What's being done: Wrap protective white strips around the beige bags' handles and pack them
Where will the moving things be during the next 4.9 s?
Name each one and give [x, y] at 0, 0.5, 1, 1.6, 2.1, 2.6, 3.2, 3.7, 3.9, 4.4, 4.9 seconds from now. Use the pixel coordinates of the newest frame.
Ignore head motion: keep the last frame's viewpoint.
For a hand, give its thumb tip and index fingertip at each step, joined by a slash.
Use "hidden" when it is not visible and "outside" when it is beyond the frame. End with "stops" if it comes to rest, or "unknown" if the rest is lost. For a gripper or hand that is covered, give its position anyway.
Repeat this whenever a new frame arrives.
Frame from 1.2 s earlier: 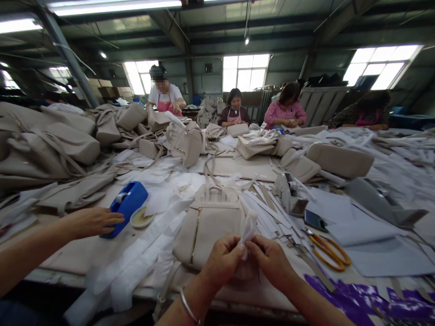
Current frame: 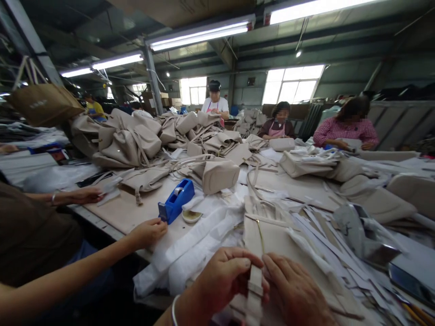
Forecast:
beige backpack with gold zipper: [282, 258] [273, 251] [273, 251] [270, 250] [269, 247] [267, 243] [284, 256] [280, 252] [278, 251] [278, 255] [280, 245]
white protective wrapping sheet: hidden hidden hidden [205, 201] [204, 199] [239, 196] [261, 269] [262, 268] [261, 268] [263, 271] [261, 266]
left hand: [253, 267]/[261, 269] [250, 243]/[254, 255] [247, 253]/[247, 251] [250, 256]/[253, 263] unknown
right hand: [278, 282]/[261, 261] [265, 288]/[256, 274] [249, 253]/[247, 253] [254, 230]/[250, 229] [212, 210]/[207, 204] [249, 187]/[248, 192] [268, 250]/[261, 251] [256, 249]/[251, 242] [256, 242]/[251, 240] [260, 242]/[258, 248] [265, 237]/[259, 242]

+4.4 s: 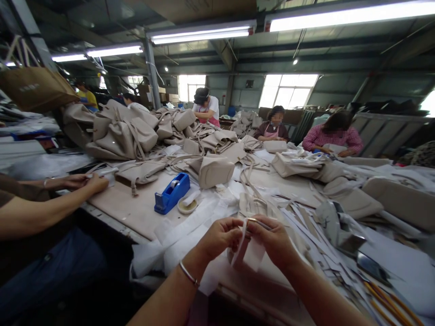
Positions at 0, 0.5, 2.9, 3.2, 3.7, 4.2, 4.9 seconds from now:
beige backpack with gold zipper: [264, 234] [266, 227] [276, 244] [272, 246] [269, 238] [269, 237] [274, 236]
white protective wrapping sheet: [250, 243] [249, 240] [268, 240] [274, 241] [272, 249] [269, 246] [257, 243]
left hand: [245, 229]/[248, 227] [252, 226]/[258, 239] [263, 245]/[265, 246] [267, 247]/[267, 244] [266, 255]/[270, 244] [262, 250]/[263, 255] [256, 237]/[263, 241]
right hand: [249, 223]/[248, 229] [254, 220]/[249, 225] [355, 232]/[358, 244] [304, 234]/[303, 243] [271, 249]/[277, 262] unknown

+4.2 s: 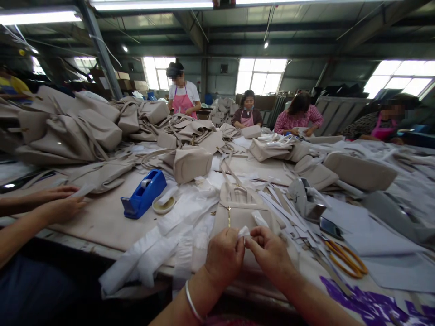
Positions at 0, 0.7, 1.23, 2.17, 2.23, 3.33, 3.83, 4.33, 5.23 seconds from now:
beige backpack with gold zipper: [245, 225] [249, 223] [242, 222] [247, 228] [247, 228] hidden [256, 228] [249, 224] [249, 225]
white protective wrapping sheet: [243, 235] [231, 236] [230, 233] [240, 236] [239, 236] hidden [241, 220] [247, 224] [245, 228]
left hand: [239, 238]/[240, 243] [231, 228]/[239, 230] [231, 231]/[243, 227] [233, 248]/[239, 253] [232, 250]/[240, 255] unknown

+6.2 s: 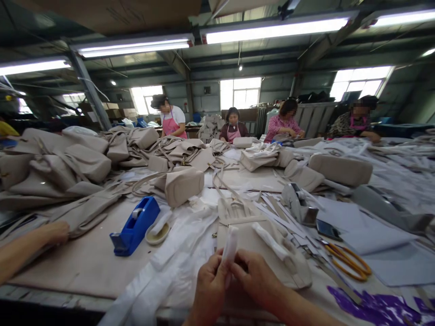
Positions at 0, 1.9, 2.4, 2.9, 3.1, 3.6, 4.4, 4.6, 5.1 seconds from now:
beige backpack with gold zipper: [253, 244] [239, 217] [262, 225] [259, 237] [255, 245] [250, 248] [245, 248] [242, 246] [243, 235]
white protective wrapping sheet: [230, 251] hidden hidden [223, 238] stops
right hand: [232, 264]/[231, 269] [220, 123]/[218, 119] [200, 256]/[195, 254] [245, 263]/[233, 256] [256, 261]/[248, 250] [242, 221]/[234, 227] [227, 243]/[217, 245] [226, 244]/[216, 247] [231, 239]/[228, 239]

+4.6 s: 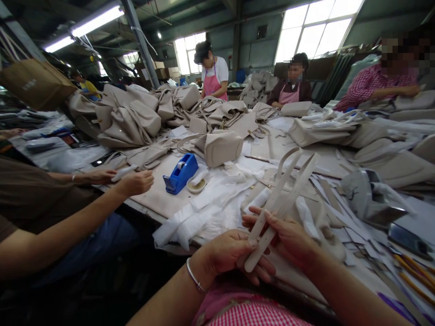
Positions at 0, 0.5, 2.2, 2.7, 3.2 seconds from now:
beige backpack with gold zipper: [282, 217] [283, 207] [284, 202] [284, 201] [286, 204]
long white protective strip: hidden [211, 185] hidden hidden [183, 203]
left hand: [259, 242]/[270, 256] [237, 224]/[242, 231] unknown
right hand: [264, 210]/[251, 209] [269, 207]/[262, 206] [268, 212]/[261, 211] stops

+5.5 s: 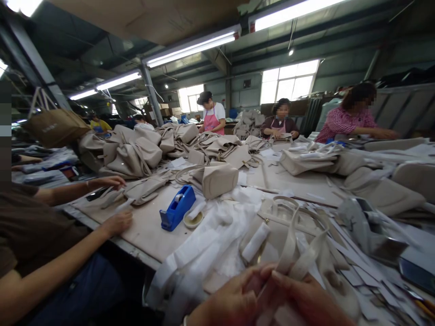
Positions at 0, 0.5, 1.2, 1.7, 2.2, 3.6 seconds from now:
beige backpack with gold zipper: [289, 243] [285, 236] [284, 232] [284, 227] [283, 224] [289, 239]
white protective strip: hidden hidden hidden [238, 209] [245, 210] [262, 289]
right hand: [273, 273]/[259, 275] [265, 254]/[259, 257] [264, 250]/[258, 256] [267, 247]/[259, 254] [267, 246]/[261, 253] [273, 251]/[264, 252]

